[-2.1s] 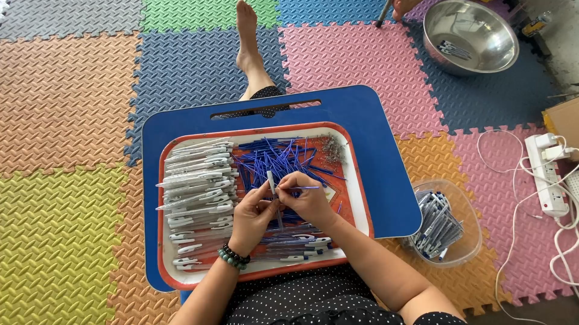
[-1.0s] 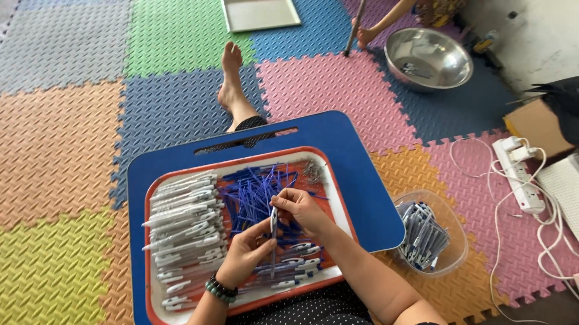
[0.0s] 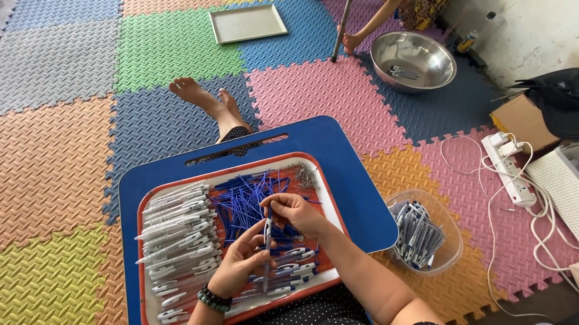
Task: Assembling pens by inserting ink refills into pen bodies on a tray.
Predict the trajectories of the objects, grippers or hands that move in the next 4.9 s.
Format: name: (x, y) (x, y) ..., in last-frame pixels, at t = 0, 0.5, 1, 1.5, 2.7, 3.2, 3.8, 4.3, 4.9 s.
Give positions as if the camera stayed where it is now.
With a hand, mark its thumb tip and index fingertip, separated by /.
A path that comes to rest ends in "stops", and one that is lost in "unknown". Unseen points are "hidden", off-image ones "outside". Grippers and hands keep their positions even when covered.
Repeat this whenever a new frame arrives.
blue ink refill: (270, 208) (270, 210) (278, 215) (268, 212) (267, 214) (274, 207) (333, 153) (310, 196) (307, 192)
clear pen body with white clip: (268, 246) (268, 252) (272, 253) (265, 251) (244, 263) (235, 265) (169, 233) hidden hidden
left hand: (267, 252)/(264, 219) (268, 251)/(266, 217) (275, 259)/(272, 222) (265, 251)/(264, 220) (246, 240)/(252, 233) (243, 242)/(249, 237) (179, 234)/(183, 225) (178, 235)/(183, 221) (273, 271)/(274, 268)
right hand: (272, 203)/(262, 206) (269, 212)/(264, 199) (271, 206)/(281, 201) (266, 210)/(270, 206) (270, 204)/(260, 203) (278, 198)/(271, 205) (329, 150)/(324, 155) (307, 204)/(312, 216) (302, 205)/(308, 212)

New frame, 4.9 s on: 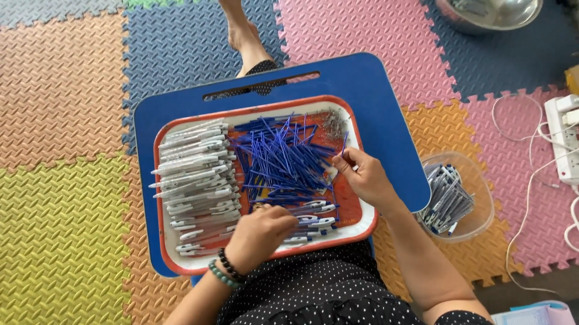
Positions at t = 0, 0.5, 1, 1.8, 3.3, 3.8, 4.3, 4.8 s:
blue ink refill: (343, 147) (333, 135) (313, 157) (300, 181) (309, 155) (305, 154) (309, 154) (291, 178)
clear pen body with white clip: (279, 240) (292, 195) (280, 175) (281, 175) (287, 193) (284, 191) (284, 193) (257, 185)
left hand: (295, 225)/(296, 222) (293, 200)/(298, 193) (280, 182)/(274, 159) (282, 183)/(272, 158) (287, 196)/(291, 175) (285, 196)/(284, 176) (284, 193)/(281, 162) (259, 174)/(268, 179)
right hand: (335, 161)/(340, 169) (314, 147)/(317, 142) (286, 165)/(291, 161) (280, 173)/(281, 172) (320, 123)/(313, 128) (302, 146)/(300, 147) (309, 143)/(305, 153) (288, 173)/(281, 173)

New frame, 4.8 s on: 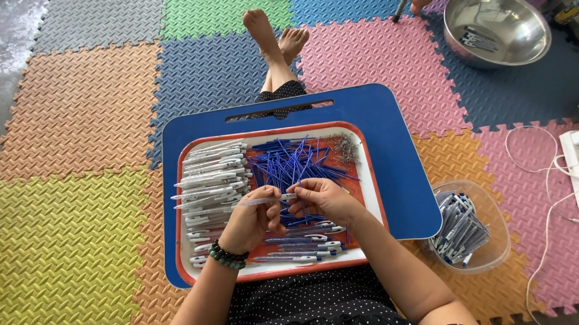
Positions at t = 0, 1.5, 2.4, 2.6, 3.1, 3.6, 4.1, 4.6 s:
blue ink refill: (300, 193) (362, 160) (316, 203) (319, 201) (345, 164) (338, 151) (343, 157) (324, 178)
clear pen body with white clip: (268, 200) (216, 177) hidden hidden hidden hidden hidden hidden
clear pen body with white clip: (287, 259) (287, 259) hidden hidden (308, 244) (309, 244) (291, 200) (291, 194)
left hand: (270, 189)/(279, 193) (207, 173)/(200, 161) (312, 227)/(322, 240) (319, 231)/(327, 243) (317, 253)/(317, 245) (319, 251)/(323, 239) (291, 199)/(293, 179) (288, 194)/(286, 175)
right hand: (298, 189)/(291, 189) (356, 155)/(348, 156) (308, 202)/(295, 211) (312, 198)/(293, 208) (349, 158)/(331, 173) (318, 163)/(317, 157) (319, 164)/(323, 159) (297, 186)/(302, 182)

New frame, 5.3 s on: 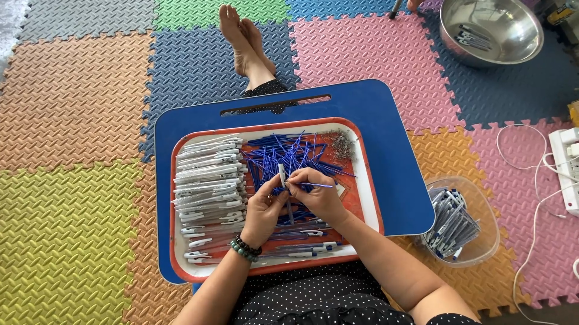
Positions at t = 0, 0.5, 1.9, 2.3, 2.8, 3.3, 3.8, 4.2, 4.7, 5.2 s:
blue ink refill: (312, 184) (308, 166) (294, 181) (297, 184) (304, 179) (376, 132) (380, 139) (386, 139) (377, 140) (374, 140)
clear pen body with white clip: (286, 192) (280, 192) (284, 220) (275, 225) (274, 226) (255, 210) (221, 237) hidden hidden hidden
left hand: (282, 194)/(279, 175) (276, 190)/(274, 170) (284, 207)/(288, 184) (279, 207)/(285, 196) (276, 211)/(281, 201) (257, 211)/(257, 177) (217, 243)/(225, 231) (244, 229)/(248, 216) (304, 248)/(302, 246) (297, 259)/(301, 250)
right hand: (284, 186)/(289, 184) (294, 183)/(302, 149) (303, 166)/(291, 169) (306, 170)/(296, 175) (308, 174)/(301, 177) (367, 135)/(367, 132) (370, 140)/(369, 140) (376, 139)/(377, 138) (367, 142)/(367, 142) (364, 143)/(364, 143)

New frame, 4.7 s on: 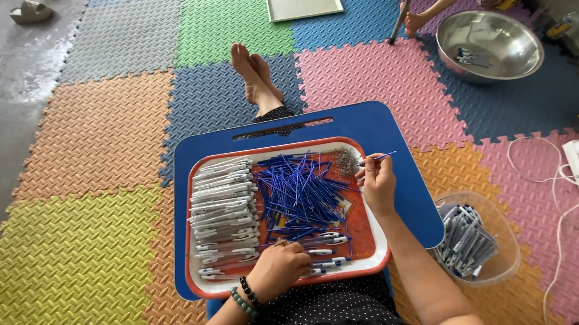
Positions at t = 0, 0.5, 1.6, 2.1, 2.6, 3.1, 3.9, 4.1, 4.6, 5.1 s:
blue ink refill: (376, 158) (374, 159) (326, 193) (318, 201) (313, 209) (311, 193) (337, 175) (322, 181) (301, 203) (315, 191)
clear pen body with white clip: (299, 273) (300, 274) (293, 214) (295, 218) (295, 218) (292, 218) (307, 242) (301, 234) (287, 233) (281, 231)
left hand: (311, 267)/(309, 265) (305, 278)/(308, 270) (293, 216)/(282, 192) (295, 221)/(284, 198) (297, 220)/(286, 198) (291, 218)/(282, 197) (307, 246)/(310, 214) (303, 233)/(302, 205) (285, 222)/(291, 214) (279, 219)/(283, 218)
right hand: (367, 161)/(367, 161) (364, 161)/(364, 162) (305, 199)/(310, 197) (297, 208)/(302, 206) (294, 210)/(300, 208) (308, 204)/(309, 180) (350, 162)/(340, 165) (324, 175)/(321, 186) (302, 195)/(298, 202) (316, 184)/(315, 187)

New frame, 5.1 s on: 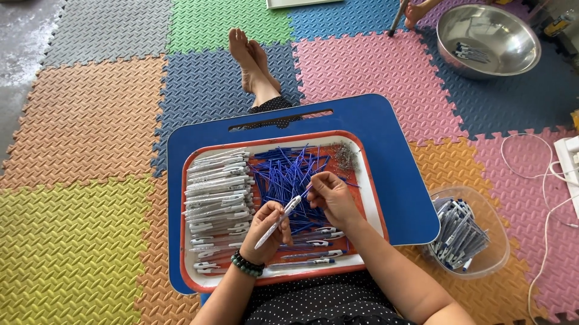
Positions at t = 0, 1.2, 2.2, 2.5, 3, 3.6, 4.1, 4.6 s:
blue ink refill: (313, 182) (314, 182) (339, 162) (360, 159) (363, 155) (369, 167) (322, 197) (318, 201)
clear pen body with white clip: (278, 222) (276, 220) (244, 219) (223, 235) hidden hidden hidden hidden
clear pen body with white clip: (303, 263) (303, 263) (303, 263) (303, 263) (303, 263) (312, 252) (289, 212) (292, 215)
left hand: (275, 210)/(280, 209) (273, 209)/(277, 209) (243, 215)/(243, 191) (218, 242)/(224, 232) (253, 246)/(256, 241) (310, 257)/(313, 254) (288, 215)/(285, 193) (288, 217)/(285, 197)
right hand: (314, 176)/(313, 179) (315, 181)/(308, 188) (336, 166)/(332, 163) (354, 160)/(352, 157) (357, 156)/(353, 162) (346, 164)/(351, 160) (297, 203)/(303, 201) (294, 208)/(300, 204)

